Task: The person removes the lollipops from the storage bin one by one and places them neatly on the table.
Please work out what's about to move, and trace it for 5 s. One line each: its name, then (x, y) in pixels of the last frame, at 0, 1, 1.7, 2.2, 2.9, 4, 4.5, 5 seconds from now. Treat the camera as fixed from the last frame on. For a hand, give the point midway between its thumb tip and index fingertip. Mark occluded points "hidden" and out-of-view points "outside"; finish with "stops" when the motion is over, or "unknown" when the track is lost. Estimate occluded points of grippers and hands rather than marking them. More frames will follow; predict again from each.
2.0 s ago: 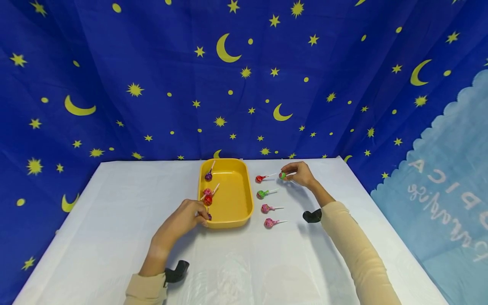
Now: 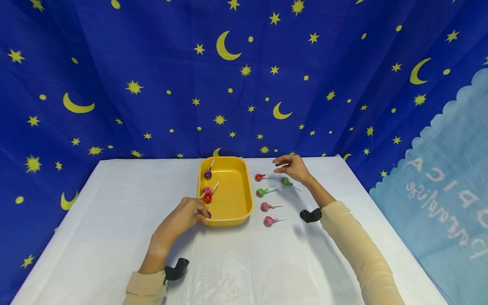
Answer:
right hand: (273, 168) (241, 179) (220, 192) (213, 205) (206, 206) (215, 213) (209, 213) (208, 215)

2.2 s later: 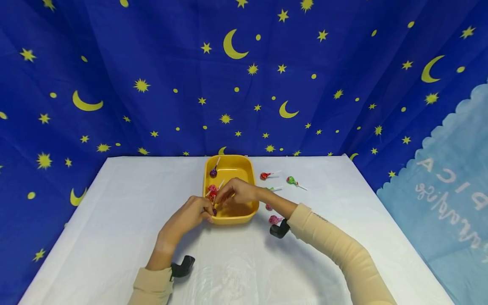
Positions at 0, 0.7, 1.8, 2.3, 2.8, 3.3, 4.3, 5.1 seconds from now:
purple lollipop: (214, 212) (214, 212) (218, 213) (217, 213) (217, 213) (219, 212) (236, 194) (261, 184)
right hand: (218, 204) (212, 204) (221, 211) (214, 211) (214, 214) (217, 213) (232, 194) (257, 186)

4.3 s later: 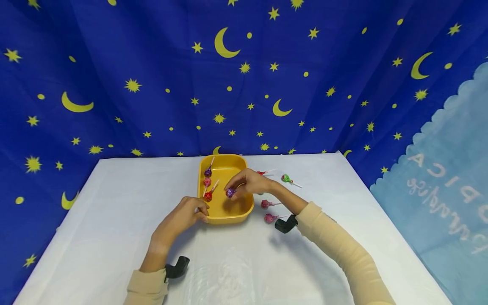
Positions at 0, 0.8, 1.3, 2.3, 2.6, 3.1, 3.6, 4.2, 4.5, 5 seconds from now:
purple lollipop: (230, 193) (255, 183) (272, 183) (284, 189) (284, 190) stops
right hand: (227, 194) (252, 185) (269, 185) (282, 190) (282, 191) (282, 192) (284, 190) (280, 181) (269, 179) (245, 183)

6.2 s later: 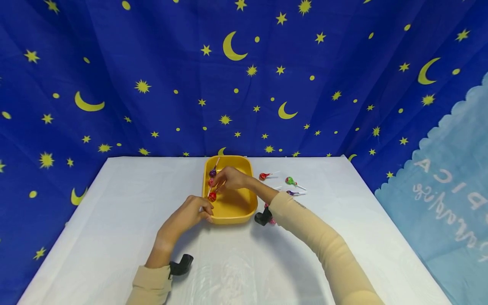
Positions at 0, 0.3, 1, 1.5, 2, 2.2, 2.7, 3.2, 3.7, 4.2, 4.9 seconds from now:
red lollipop: (212, 197) (212, 197) (211, 198) (212, 198) (213, 199) (213, 198) (219, 193) (231, 188) (244, 188) (260, 189) (282, 196)
right hand: (214, 190) (213, 194) (210, 199) (210, 200) (212, 202) (212, 200) (219, 193) (229, 190) (242, 190) (258, 191) (280, 198)

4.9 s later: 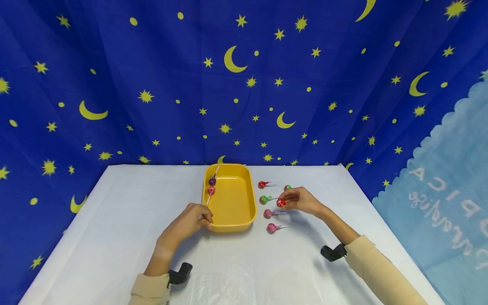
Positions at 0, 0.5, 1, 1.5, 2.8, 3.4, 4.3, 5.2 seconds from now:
red lollipop: (281, 202) (292, 210) (295, 212) stops
right hand: (279, 204) (290, 211) (293, 214) (293, 215) (266, 189) (239, 180) (218, 174) (210, 176)

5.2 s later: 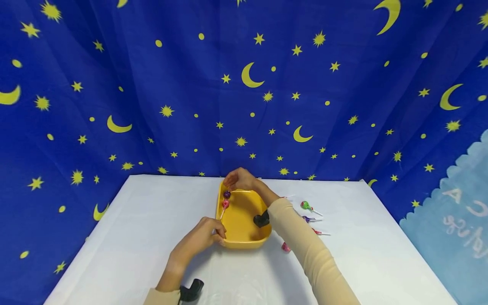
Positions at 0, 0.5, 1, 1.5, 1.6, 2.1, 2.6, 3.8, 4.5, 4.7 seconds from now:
purple lollipop: (226, 194) (228, 193) (229, 195) (228, 199) (228, 199) (228, 200) (229, 201) (234, 199) (249, 202) (259, 203)
right hand: (225, 188) (228, 192) (229, 196) (230, 200) (230, 200) (227, 201) (227, 202) (233, 199) (247, 203) (257, 205)

